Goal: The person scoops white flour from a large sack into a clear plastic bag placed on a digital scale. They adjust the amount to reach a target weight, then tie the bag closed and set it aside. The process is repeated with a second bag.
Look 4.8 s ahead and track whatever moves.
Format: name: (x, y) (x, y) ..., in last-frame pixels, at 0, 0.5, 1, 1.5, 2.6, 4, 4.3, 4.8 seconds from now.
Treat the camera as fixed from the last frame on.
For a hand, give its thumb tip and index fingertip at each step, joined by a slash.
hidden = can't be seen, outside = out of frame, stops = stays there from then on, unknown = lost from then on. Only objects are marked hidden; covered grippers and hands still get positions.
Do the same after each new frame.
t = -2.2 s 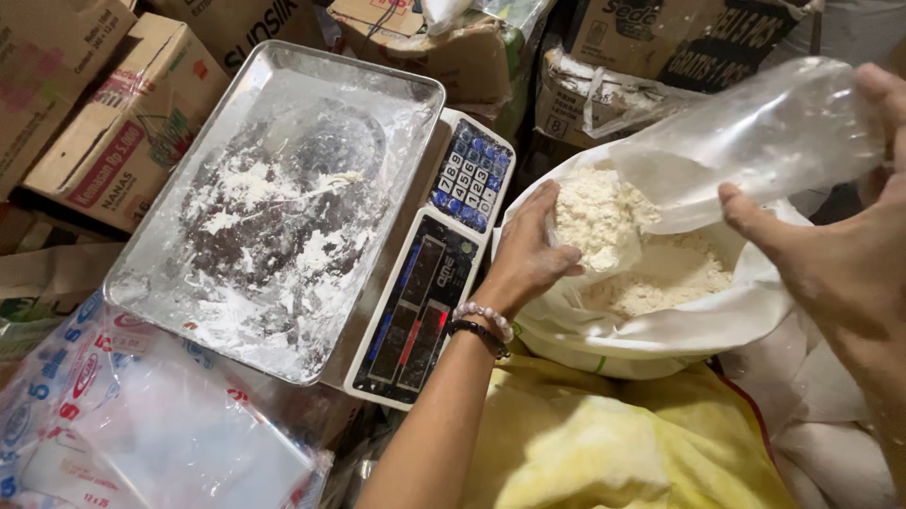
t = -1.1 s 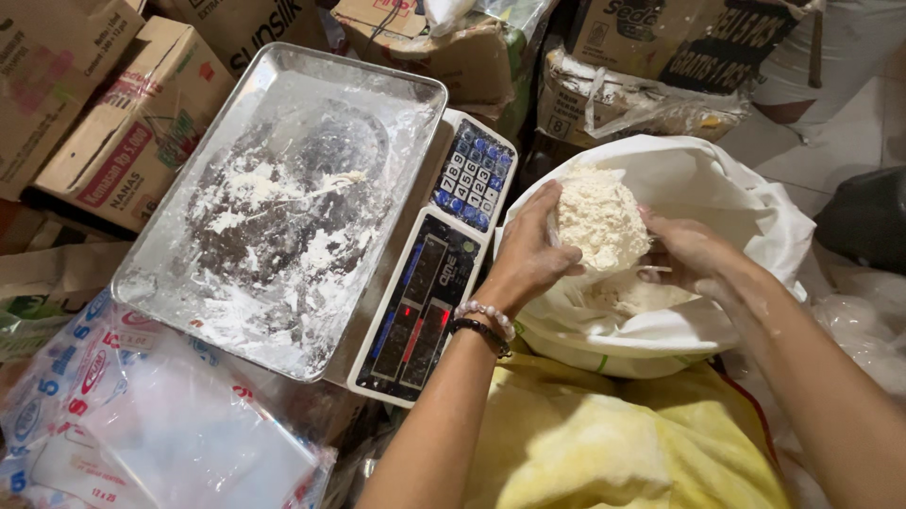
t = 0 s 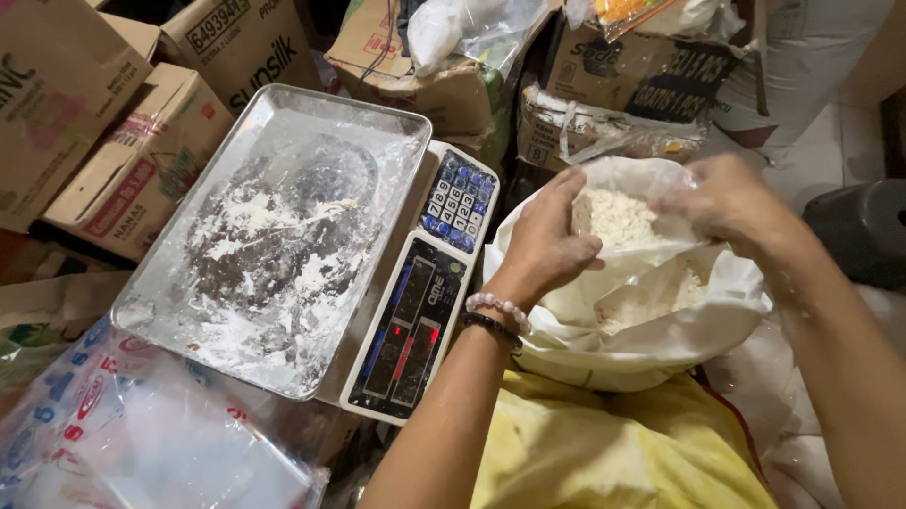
clear plastic bag of flour: (617, 226) (605, 246) (617, 235) (654, 190) (570, 179) (248, 186) (190, 195) (169, 214)
left hand: (595, 244)/(581, 171) (564, 241)/(559, 230) (567, 236)/(568, 199) (600, 187)/(598, 130) (513, 152)/(517, 76) (104, 169)/(99, 84) (56, 186)/(43, 106) (50, 224)/(32, 144)
right hand: (655, 208)/(673, 198) (650, 190)/(649, 191) (660, 172)/(660, 183) (733, 90)/(722, 106) outside/(645, 3) outside outside outside/(91, 20)

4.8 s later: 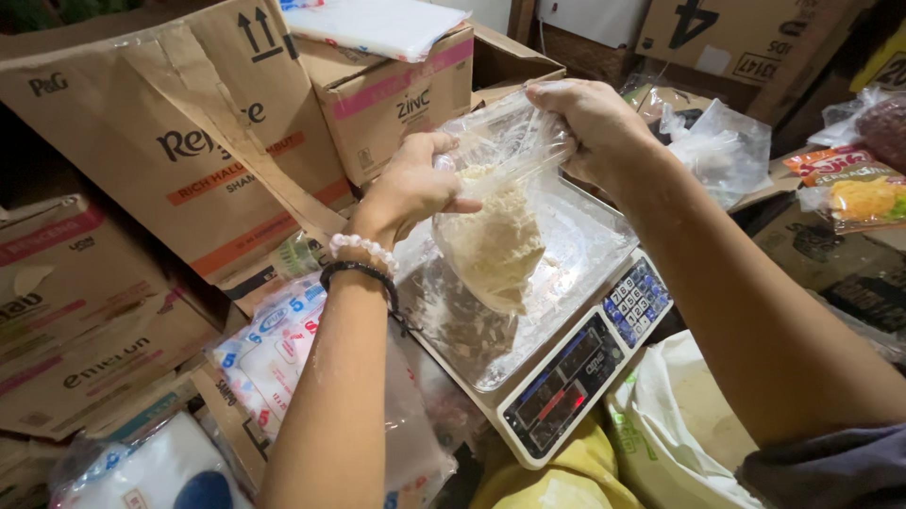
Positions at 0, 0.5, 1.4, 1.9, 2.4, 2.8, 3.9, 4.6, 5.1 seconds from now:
clear plastic bag of flour: (495, 209) (491, 218) (482, 233) (488, 221) (496, 217) stops
left hand: (452, 187)/(455, 142) (447, 194)/(452, 155) (436, 192)/(446, 166) (453, 163)/(464, 157) (465, 169)/(479, 159) (461, 179)/(480, 149) (478, 171)/(467, 140) (440, 130)/(416, 118) (408, 153)/(398, 148)
right hand: (533, 83)/(528, 94) (528, 100)/(523, 110) (485, 167)/(491, 139) (552, 172)/(515, 136) (559, 172)/(507, 155) (539, 195)/(534, 179) (527, 198)/(519, 162) (506, 160)/(513, 141) (520, 150)/(531, 128)

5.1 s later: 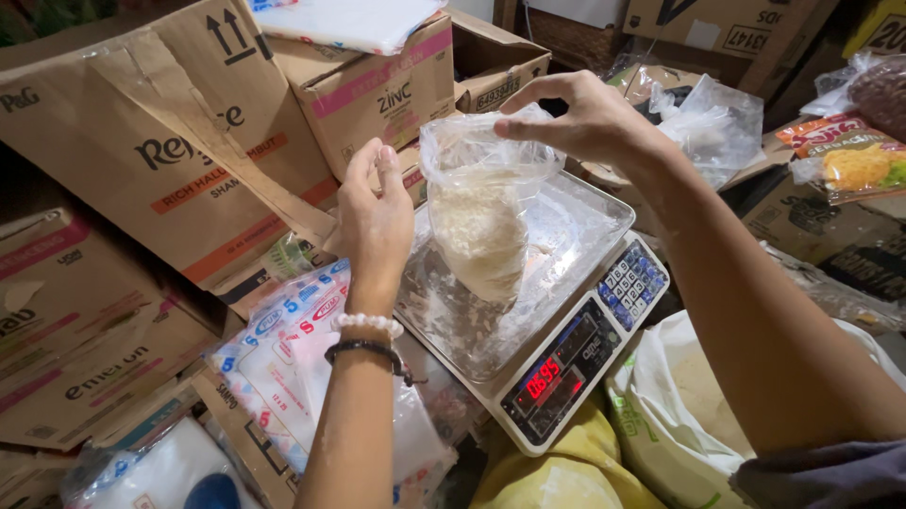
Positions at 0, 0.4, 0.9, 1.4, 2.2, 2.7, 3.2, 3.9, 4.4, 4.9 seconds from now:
clear plastic bag of flour: (481, 209) (481, 188) stops
clear plastic scoop: hidden hidden (777, 410) (777, 410) (797, 401) (789, 411) (793, 407) (816, 364) (768, 358) (730, 341)
left hand: (386, 149)/(376, 144) (427, 165)/(396, 135) (666, 265)/(665, 218) (722, 411)/(723, 384) (742, 418)/(736, 402) (741, 435)/(712, 436) (733, 445)/(706, 445) (729, 450)/(698, 455) (726, 446)/(694, 450) (725, 446)/(694, 446)
right hand: (499, 139)/(510, 116) (554, 107)/(568, 80) (700, 168)/(716, 145) (724, 365)/(745, 365) (721, 417)/(760, 386) (730, 439)/(768, 408) (742, 446)/(750, 409) (751, 384)/(855, 415) (719, 376)/(777, 378) (659, 391)/(707, 367)

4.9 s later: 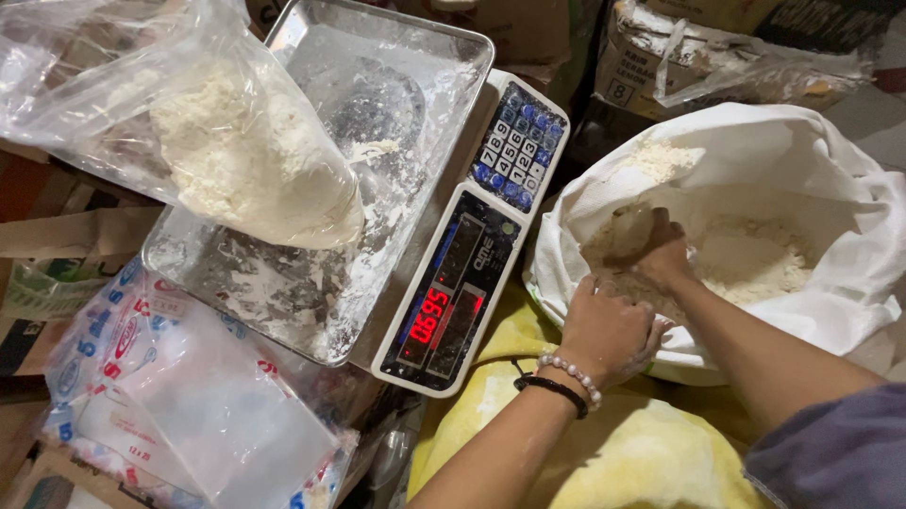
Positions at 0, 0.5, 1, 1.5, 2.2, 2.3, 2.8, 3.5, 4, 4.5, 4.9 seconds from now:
clear plastic bag of flour: (201, 120) (201, 120) (201, 120) (201, 120) (201, 120) (201, 120) (201, 120) (201, 120) (240, 177) (258, 171) (271, 165)
clear plastic scoop: (634, 238) (651, 254) (691, 292) (725, 309) (784, 321) (804, 325) hidden outside outside outside outside
left hand: (664, 326)/(634, 328) (665, 328)/(634, 337) (675, 336)/(657, 335) (676, 287)/(677, 266) (656, 265)/(640, 190) (651, 249)/(632, 176) (563, 182)/(537, 109) (140, 194)/(153, 158) (50, 103)/(72, 113) (118, 122)/(105, 92) (154, 109)/(120, 67)
right hand: (601, 259)/(649, 213) (641, 248)/(655, 245) (701, 232)/(694, 244) (766, 229)/(744, 247) (849, 219)/(821, 226) (850, 224)/(838, 216) (827, 84)/(777, 132) outside outside outside outside

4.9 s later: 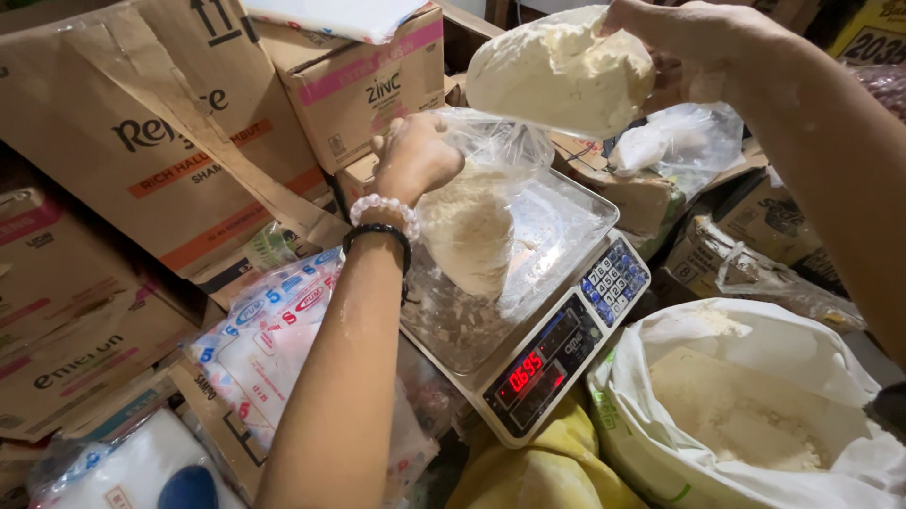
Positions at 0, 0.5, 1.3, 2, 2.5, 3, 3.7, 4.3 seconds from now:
clear plastic scoop: (559, 76) (550, 89) (543, 98) (540, 89) (527, 83) (521, 86) (527, 90) (559, 88)
left hand: (459, 149)/(442, 124) (449, 151)/(458, 130) (459, 145)/(469, 127) (451, 141)/(452, 126) (442, 135)/(446, 113) (443, 130)/(454, 117) (449, 127)/(451, 112) (434, 103)/(426, 89)
right hand: (606, 30)/(617, 43) (570, 46)/(586, 43) (538, 62)/(577, 51) (517, 66)/(578, 24) (506, 74)/(562, 22) (505, 76)/(551, 29) (506, 64)/(550, 26) (571, 44)/(607, 51)

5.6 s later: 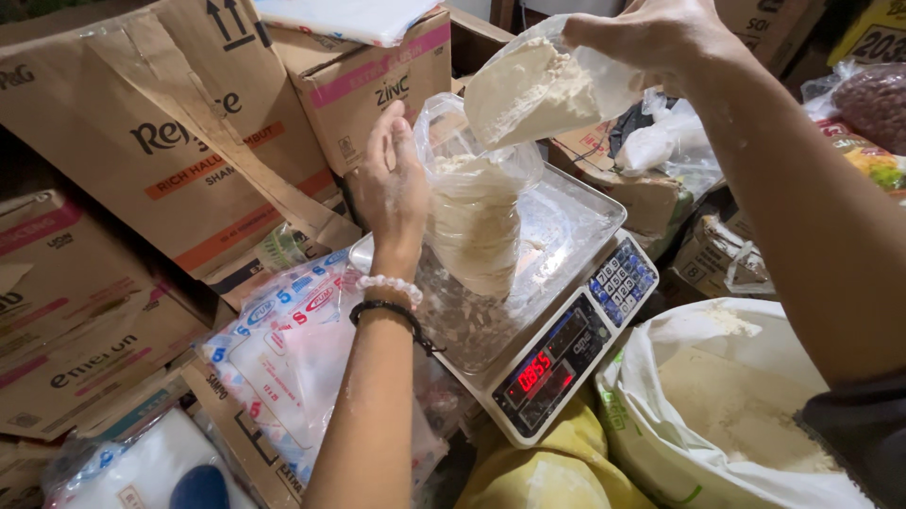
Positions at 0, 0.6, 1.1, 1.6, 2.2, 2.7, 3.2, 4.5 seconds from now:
clear plastic bag of flour: (476, 206) (477, 212) (478, 211) (479, 208) (475, 212) (476, 210) (476, 210) (491, 217)
clear plastic scoop: (552, 82) (539, 86) (524, 80) (518, 81) (510, 81) (516, 82) (517, 81) (551, 69)
left hand: (395, 119)/(397, 100) (439, 131)/(445, 120) (447, 151)/(441, 117) (445, 148)/(439, 118) (435, 139)/(432, 117) (438, 145)/(434, 123) (437, 144)/(436, 110) (510, 143)/(503, 128)
right hand: (569, 40)/(605, 45) (531, 57)/(568, 37) (513, 54)/(569, 21) (505, 61)/(563, 3) (509, 60)/(564, 17) (522, 56)/(565, 31) (519, 60)/(555, 30) (584, 37)/(608, 34)

